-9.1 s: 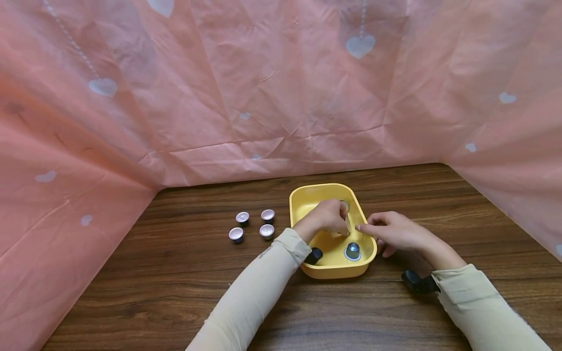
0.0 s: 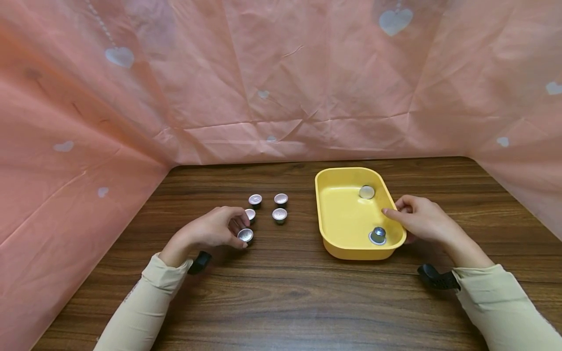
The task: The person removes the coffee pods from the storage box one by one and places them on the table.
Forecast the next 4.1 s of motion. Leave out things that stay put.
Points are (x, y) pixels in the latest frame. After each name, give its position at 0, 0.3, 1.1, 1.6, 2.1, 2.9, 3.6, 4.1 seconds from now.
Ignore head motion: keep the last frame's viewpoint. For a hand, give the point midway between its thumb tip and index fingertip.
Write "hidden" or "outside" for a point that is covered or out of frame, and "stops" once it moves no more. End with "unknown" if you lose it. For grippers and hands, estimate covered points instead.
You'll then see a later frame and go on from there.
left hand: (252, 237) (250, 231) (249, 200) (252, 204) (254, 206) (265, 206) (316, 183) (342, 181)

